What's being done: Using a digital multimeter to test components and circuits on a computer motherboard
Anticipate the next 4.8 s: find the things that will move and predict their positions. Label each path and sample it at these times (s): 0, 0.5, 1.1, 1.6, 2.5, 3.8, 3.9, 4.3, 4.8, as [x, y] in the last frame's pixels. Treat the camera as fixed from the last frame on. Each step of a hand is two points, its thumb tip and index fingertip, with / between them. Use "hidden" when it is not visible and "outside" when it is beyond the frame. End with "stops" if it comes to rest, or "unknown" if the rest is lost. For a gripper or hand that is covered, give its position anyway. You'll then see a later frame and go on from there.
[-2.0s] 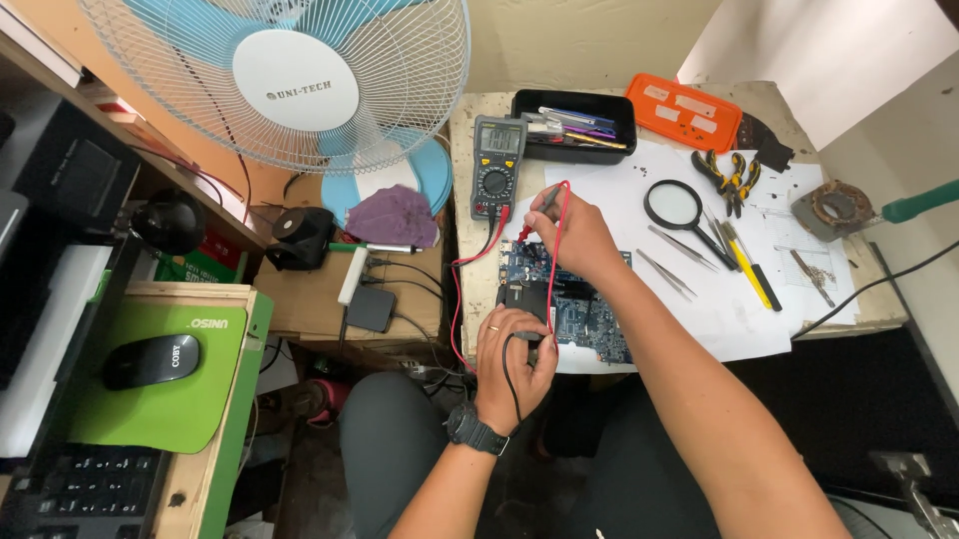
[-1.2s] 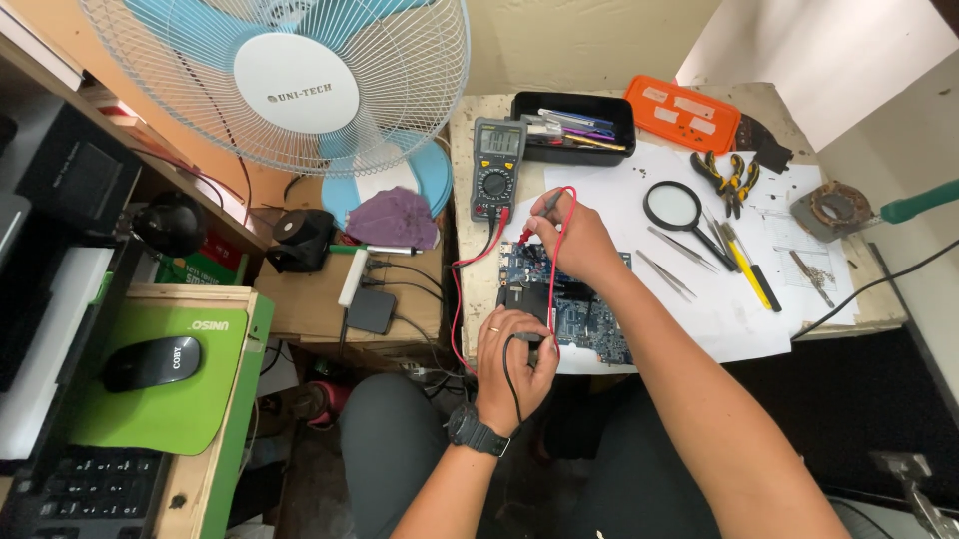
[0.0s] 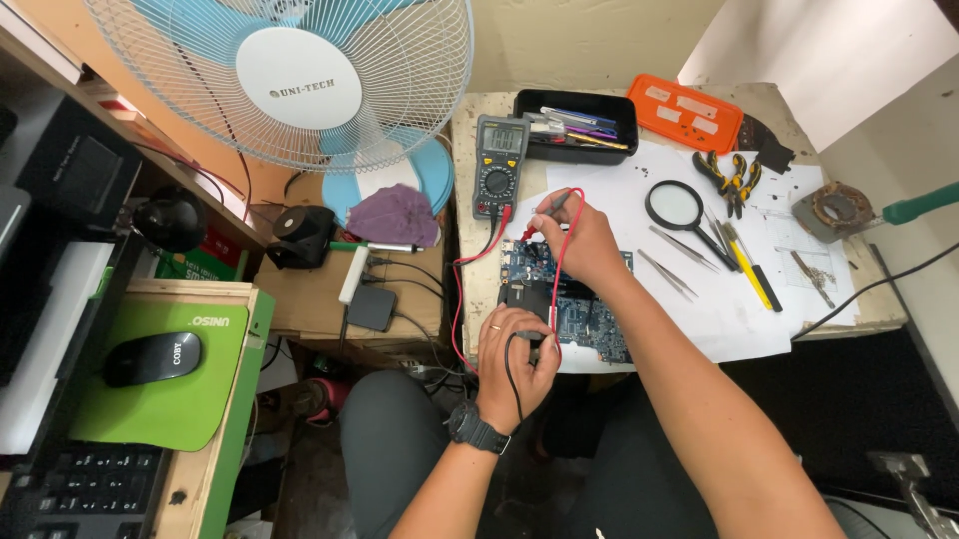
red multimeter probe: [545, 214] [545, 215] [582, 215] [682, 273] [679, 279] [673, 300] stops
right hand: [538, 217]/[541, 209] [538, 218]/[540, 211] [571, 216]/[579, 207] [678, 270]/[675, 267] [663, 277]/[672, 274] [656, 297]/[663, 296] stops

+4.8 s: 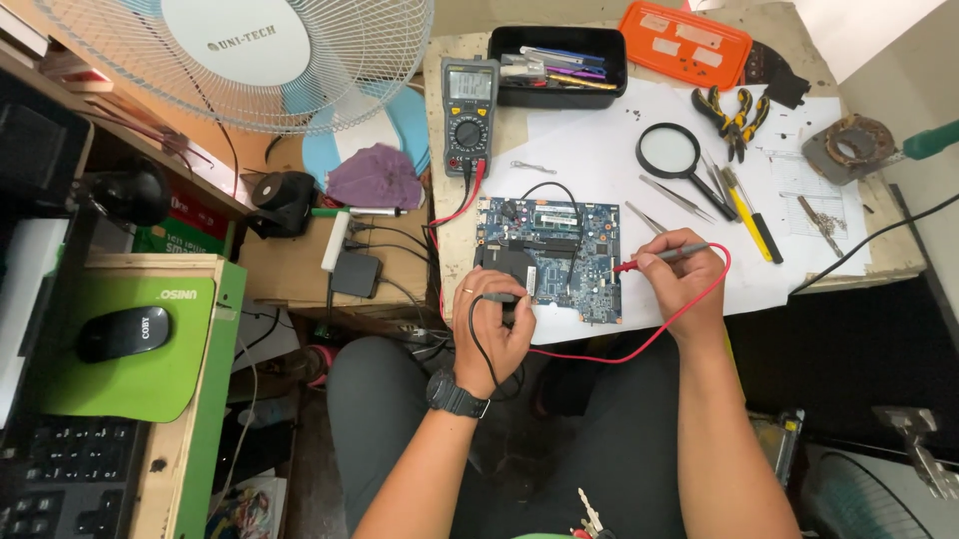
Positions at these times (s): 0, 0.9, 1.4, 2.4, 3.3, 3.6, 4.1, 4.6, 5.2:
red multimeter probe: [659, 258] [658, 258] [661, 255] [659, 259] [673, 283] [676, 295] [670, 303] [662, 311] [655, 323]
right hand: [642, 257]/[649, 254] [642, 256]/[649, 255] [646, 255]/[651, 252] [641, 259]/[648, 258] [647, 283]/[659, 276] [650, 295]/[657, 295] [649, 296]/[656, 300] [643, 299]/[651, 308] [640, 305]/[647, 319]

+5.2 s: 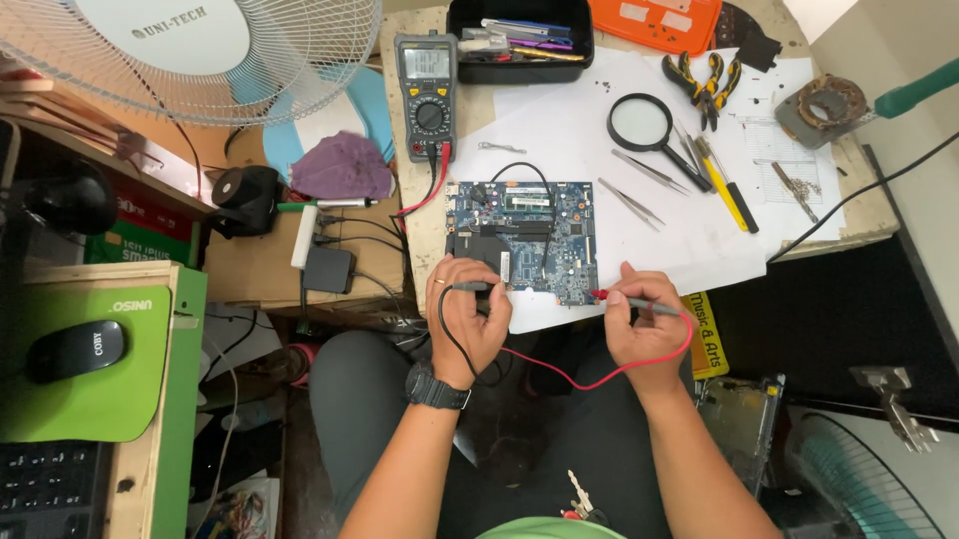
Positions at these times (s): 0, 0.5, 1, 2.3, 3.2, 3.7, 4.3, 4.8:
red multimeter probe: [632, 302] [632, 301] [632, 301] [630, 256] [626, 259] [625, 262] [630, 290] [625, 288]
right hand: [616, 285]/[624, 298] [616, 284]/[623, 297] [616, 285]/[624, 298] [611, 265]/[618, 259] [605, 267]/[614, 262] [606, 268]/[615, 263] [609, 282]/[616, 287] [605, 281]/[612, 286]

